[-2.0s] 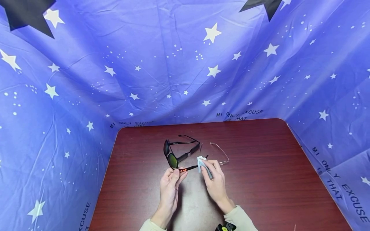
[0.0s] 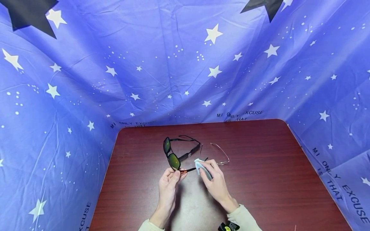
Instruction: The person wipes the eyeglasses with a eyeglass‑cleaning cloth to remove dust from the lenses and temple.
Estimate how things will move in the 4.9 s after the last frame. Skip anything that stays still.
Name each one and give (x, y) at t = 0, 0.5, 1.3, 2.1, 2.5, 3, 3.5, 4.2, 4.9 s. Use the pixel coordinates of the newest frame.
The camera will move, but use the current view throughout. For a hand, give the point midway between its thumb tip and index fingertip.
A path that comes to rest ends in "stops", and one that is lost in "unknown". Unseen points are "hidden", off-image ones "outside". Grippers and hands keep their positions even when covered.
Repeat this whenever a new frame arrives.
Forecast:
sunglasses with yellow mirrored lenses: (171, 153) (178, 156) (182, 158) (182, 159) (180, 158) (178, 159) (184, 163) (194, 171) (199, 172)
light blue cleaning cloth: (200, 166) (196, 173) (199, 175) (203, 174) (198, 177) (204, 175) (205, 168) (210, 162) (213, 161)
left hand: (184, 171) (190, 176) (192, 180) (191, 181) (190, 180) (189, 181) (192, 186) (198, 196) (201, 198)
right hand: (204, 166) (198, 175) (203, 176) (209, 175) (202, 177) (209, 175) (210, 167) (209, 160) (212, 159)

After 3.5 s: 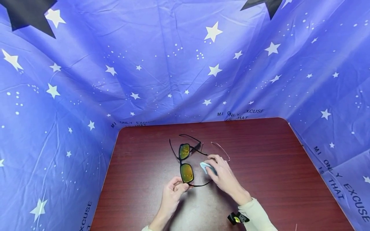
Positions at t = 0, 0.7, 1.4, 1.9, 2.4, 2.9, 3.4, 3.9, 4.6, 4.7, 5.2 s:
sunglasses with yellow mirrored lenses: (184, 162) (195, 170) (199, 172) (197, 171) (199, 172) (198, 172) (198, 172) (199, 173) (196, 173) (196, 173) (202, 180)
light blue cleaning cloth: (206, 167) (211, 161) (214, 161) (214, 161) (214, 160) (214, 160) (214, 160) (215, 160) (216, 160) (217, 160) (214, 154)
left hand: (192, 185) (199, 195) (202, 197) (200, 196) (202, 197) (200, 198) (201, 197) (202, 198) (198, 198) (198, 198) (202, 202)
right hand: (210, 166) (210, 159) (213, 158) (216, 159) (214, 158) (216, 159) (214, 158) (215, 158) (221, 160) (222, 160) (218, 152)

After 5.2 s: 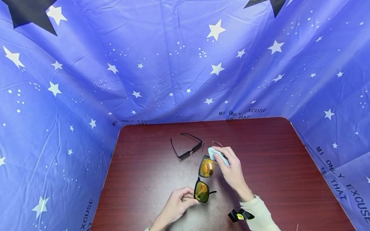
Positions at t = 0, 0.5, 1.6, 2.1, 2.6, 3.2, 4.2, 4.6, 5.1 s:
sunglasses with yellow mirrored lenses: (204, 180) (204, 182) (205, 184) (205, 183) (204, 184) (204, 185) (189, 171) (175, 160) (166, 155)
light blue cleaning cloth: (216, 154) (212, 159) (213, 159) (214, 158) (214, 158) (215, 160) (219, 168) (219, 171) (220, 174)
left hand: (203, 202) (202, 204) (202, 204) (203, 203) (202, 204) (202, 203) (189, 188) (175, 177) (165, 171)
right hand: (220, 152) (215, 158) (216, 158) (216, 157) (216, 157) (218, 158) (224, 166) (224, 169) (224, 172)

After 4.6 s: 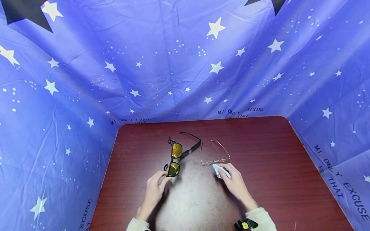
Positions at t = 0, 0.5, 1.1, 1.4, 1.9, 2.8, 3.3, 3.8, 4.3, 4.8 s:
sunglasses with yellow mirrored lenses: (175, 160) (165, 155) (162, 156) stops
black sunglasses with dark lenses: (189, 150) (189, 150) (189, 150) (189, 150) (189, 150) (189, 150) (195, 153) (203, 158) stops
light blue cleaning cloth: (219, 170) (219, 173) (219, 174) (218, 175) (219, 176) (218, 176) (214, 168) (204, 162) (196, 172) (198, 168)
left hand: (174, 177) (164, 170) (160, 169) (161, 168) (179, 157) (182, 160) (189, 166) (196, 173) (197, 175) (197, 176)
right hand: (223, 168) (224, 171) (224, 172) (224, 173) (223, 174) (223, 175) (219, 167) (210, 163) (203, 173) (204, 170)

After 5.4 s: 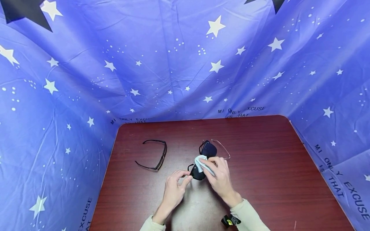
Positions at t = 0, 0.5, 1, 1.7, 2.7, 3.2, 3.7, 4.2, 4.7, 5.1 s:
light blue cleaning cloth: (201, 162) (196, 168) (196, 171) (197, 172) (202, 166) (214, 151) (210, 157) (204, 163) (211, 155) (209, 157)
right hand: (206, 164) (202, 169) (202, 172) (204, 173) (208, 167) (218, 151) (214, 157) (210, 163) (215, 156) (213, 158)

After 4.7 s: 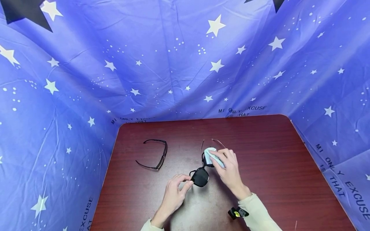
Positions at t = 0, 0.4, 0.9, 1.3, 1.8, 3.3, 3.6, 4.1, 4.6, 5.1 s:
black sunglasses with dark lenses: (205, 167) (204, 166) (204, 167) (205, 167) (204, 166) (209, 173) (208, 169) (211, 174) stops
light blue cleaning cloth: (211, 155) (209, 157) (207, 162) (217, 154) (212, 161) (202, 167) (199, 173) (201, 176) (201, 179) (201, 180)
left hand: (197, 182) (197, 182) (197, 182) (198, 182) (197, 182) (205, 188) (205, 187) (205, 191) stops
right hand: (215, 156) (214, 158) (213, 162) (221, 155) (216, 161) (207, 168) (203, 172) (206, 175) (202, 180) (203, 181)

